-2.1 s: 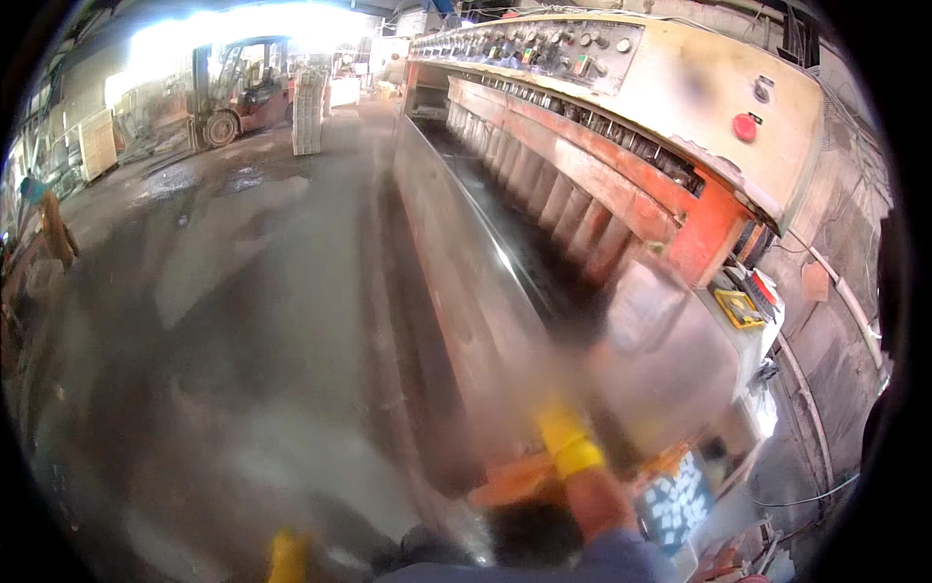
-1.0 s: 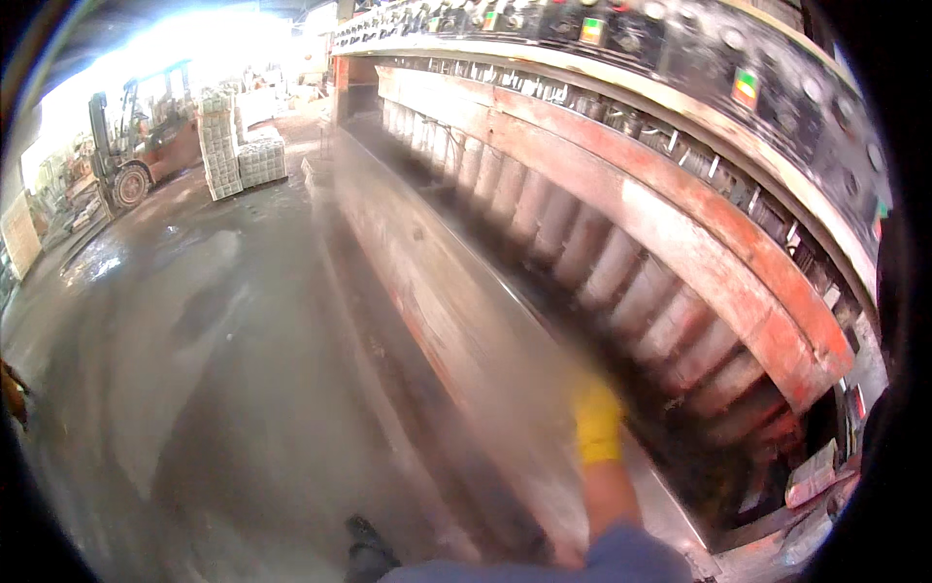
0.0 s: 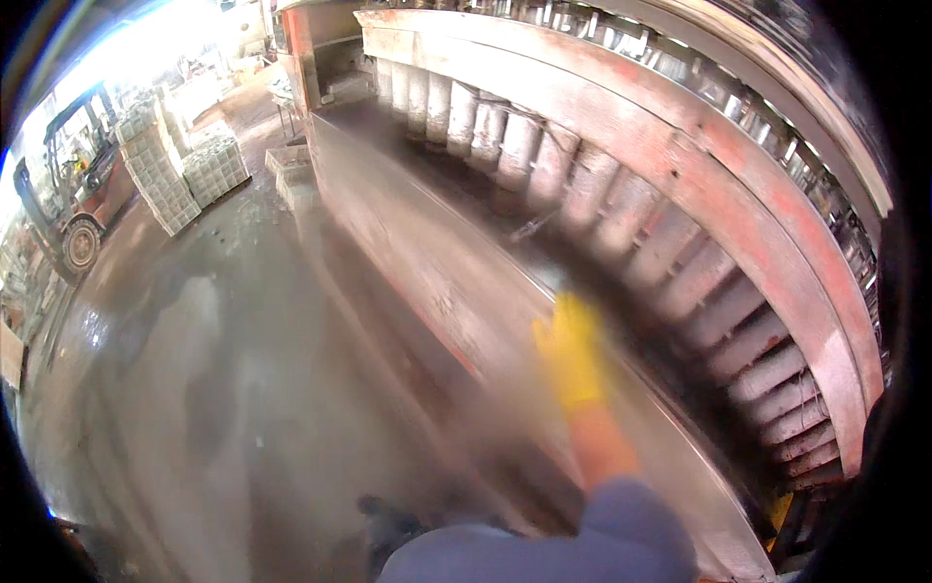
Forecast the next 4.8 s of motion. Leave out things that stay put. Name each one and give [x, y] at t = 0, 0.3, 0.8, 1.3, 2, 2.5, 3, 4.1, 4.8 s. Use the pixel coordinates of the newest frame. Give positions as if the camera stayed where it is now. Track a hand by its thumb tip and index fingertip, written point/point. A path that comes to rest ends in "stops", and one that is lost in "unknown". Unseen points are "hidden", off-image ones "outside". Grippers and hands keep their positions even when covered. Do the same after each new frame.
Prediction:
left hand: [351, 561]/[336, 561] [294, 525]/[283, 526] [212, 375]/[207, 368] [265, 233]/[269, 215] [396, 240]/[413, 230] [410, 243]/[425, 237] [389, 245]/[409, 232] [297, 166]/[301, 160] [307, 158]/[302, 155]
right hand: [542, 323]/[566, 292] [489, 280]/[511, 248] [416, 237]/[439, 236] [377, 253]/[401, 261] [339, 296]/[373, 304] [339, 306]/[368, 307] [340, 305]/[372, 308] [374, 279]/[412, 279] [453, 263]/[466, 288]

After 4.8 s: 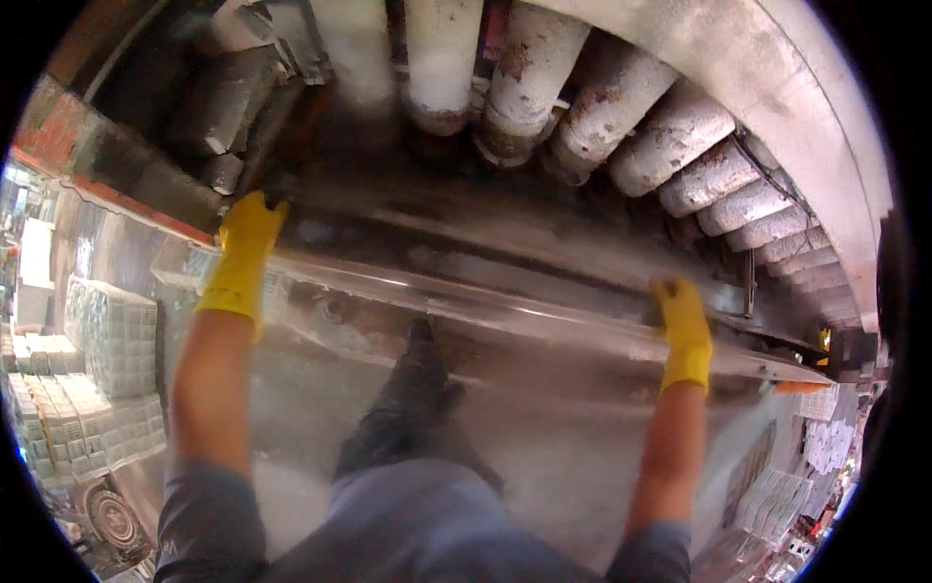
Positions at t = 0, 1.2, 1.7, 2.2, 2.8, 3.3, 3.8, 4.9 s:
right hand: [655, 279]/[660, 289] [630, 302]/[635, 311] [619, 303]/[623, 312] [610, 307]/[612, 312] [617, 310]/[622, 311] [613, 303]/[621, 306] [624, 301]/[631, 304] [630, 297]/[633, 306]

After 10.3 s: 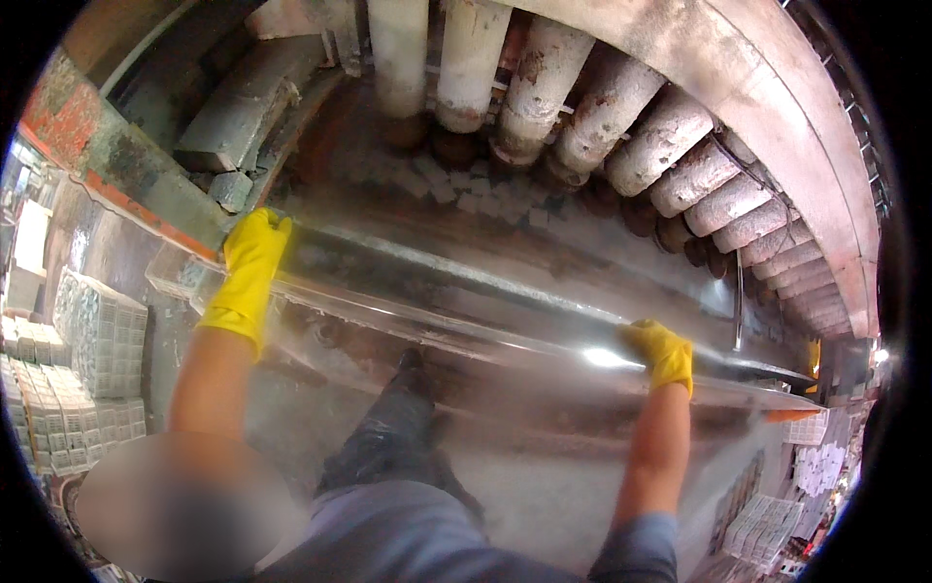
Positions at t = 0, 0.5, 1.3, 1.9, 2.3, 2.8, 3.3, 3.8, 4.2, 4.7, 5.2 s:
left hand: [287, 221]/[273, 220] [290, 219]/[274, 216] [302, 203]/[282, 204] [300, 208]/[281, 208] [297, 214]/[279, 215] [295, 219]/[280, 217] [286, 218]/[269, 218] [279, 219]/[263, 220] [275, 222]/[261, 223] [278, 222]/[263, 223] [285, 221]/[270, 221]
right hand: [620, 328]/[627, 337] [623, 322]/[628, 334] [625, 310]/[624, 324] [625, 313]/[623, 327] [626, 319]/[627, 329] [625, 326]/[632, 333] [618, 333]/[626, 339] [610, 331]/[616, 338] [604, 332]/[608, 341] [609, 328]/[617, 332] [616, 328]/[625, 334]

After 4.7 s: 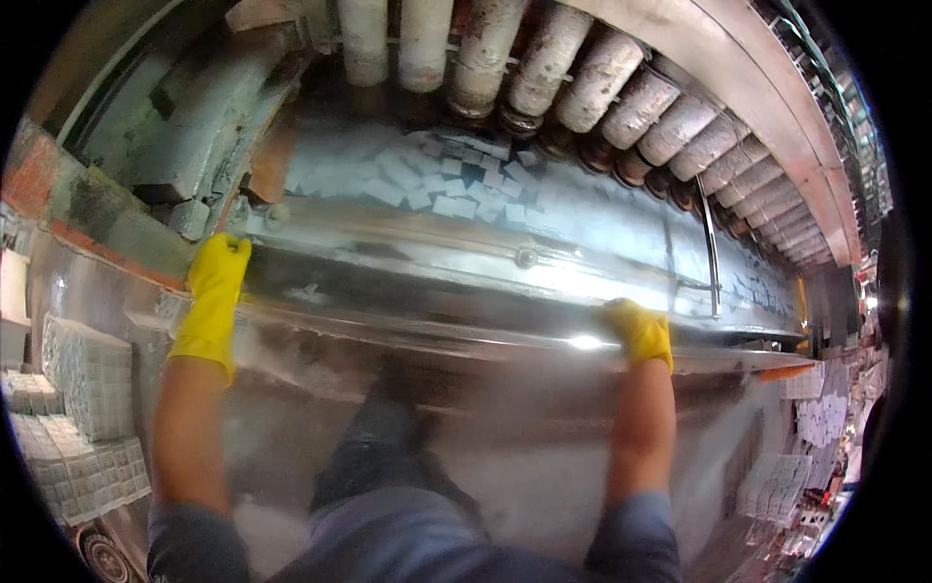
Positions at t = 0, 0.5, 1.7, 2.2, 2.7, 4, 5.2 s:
left hand: [243, 242]/[230, 245] [250, 240]/[236, 242] [259, 231]/[242, 231] [266, 217]/[247, 221] [275, 199]/[255, 202] [334, 212]/[329, 198] [329, 226]/[333, 206]
right hand: [589, 310]/[598, 314] [597, 310]/[606, 315] [603, 302]/[606, 314] [606, 285]/[607, 301] [610, 257]/[617, 264] [596, 365]/[604, 359] [588, 365]/[597, 360]

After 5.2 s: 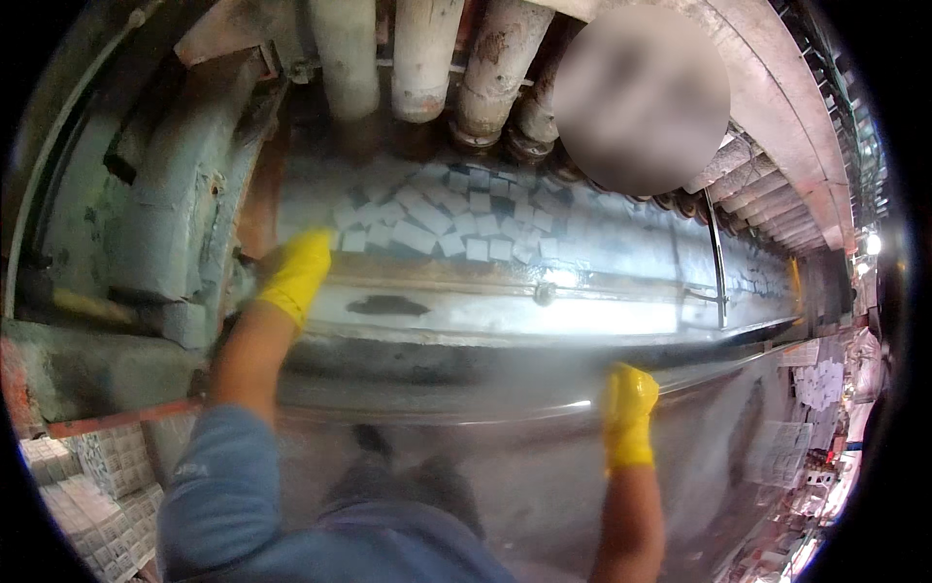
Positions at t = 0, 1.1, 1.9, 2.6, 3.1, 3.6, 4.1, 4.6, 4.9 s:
left hand: [323, 250]/[324, 227] [306, 290]/[300, 258] [294, 255]/[273, 258] [285, 255]/[264, 259] [268, 257]/[245, 258] [259, 273]/[239, 275] stops
right hand: [607, 374]/[613, 366] [601, 341]/[604, 338] [626, 298]/[630, 288] [656, 274]/[661, 283] [654, 272]/[662, 277] [656, 276]/[662, 281] [658, 281]/[662, 284] stops

